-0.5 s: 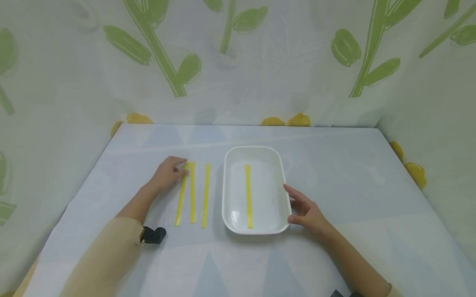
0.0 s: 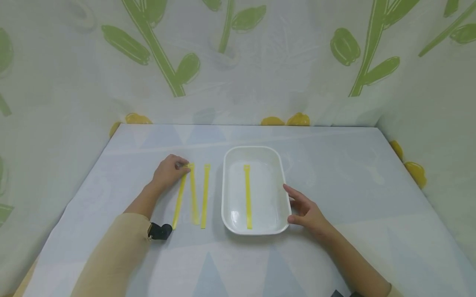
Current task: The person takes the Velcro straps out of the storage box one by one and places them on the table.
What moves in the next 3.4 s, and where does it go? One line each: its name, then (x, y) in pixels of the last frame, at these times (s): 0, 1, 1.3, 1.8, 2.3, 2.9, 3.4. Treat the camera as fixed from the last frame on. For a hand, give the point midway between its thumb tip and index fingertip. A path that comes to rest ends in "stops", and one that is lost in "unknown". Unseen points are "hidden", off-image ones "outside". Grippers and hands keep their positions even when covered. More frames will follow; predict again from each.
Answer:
left hand: (185, 167) (185, 165) (185, 162) (179, 163) (179, 161) (201, 150) (229, 149)

